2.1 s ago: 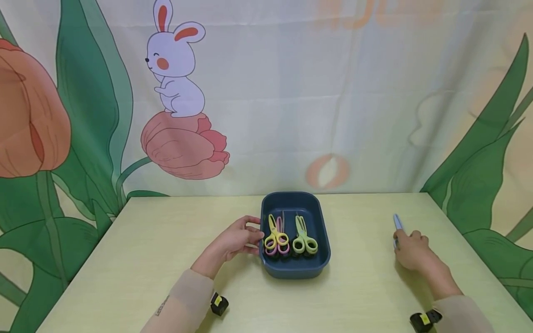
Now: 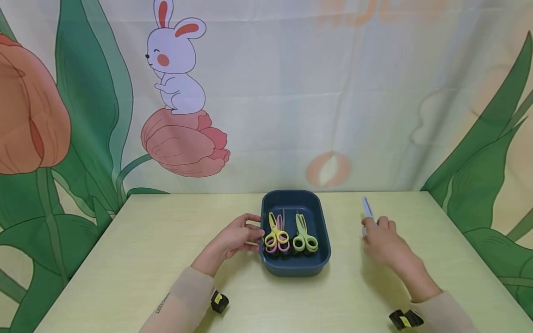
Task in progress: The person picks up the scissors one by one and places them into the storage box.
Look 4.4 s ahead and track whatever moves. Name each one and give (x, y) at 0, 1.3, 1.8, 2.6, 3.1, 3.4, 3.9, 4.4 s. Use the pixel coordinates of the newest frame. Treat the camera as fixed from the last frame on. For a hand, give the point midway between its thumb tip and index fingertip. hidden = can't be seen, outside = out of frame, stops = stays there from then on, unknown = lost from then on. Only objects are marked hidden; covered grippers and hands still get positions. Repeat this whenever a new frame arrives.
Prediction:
light blue scissors: (369, 216) (331, 206) (312, 210) (303, 218) (301, 222) (302, 225) (300, 226) (296, 221)
right hand: (347, 222) (315, 217) (297, 221) (289, 228) (288, 232) (287, 232) (286, 233) (286, 228)

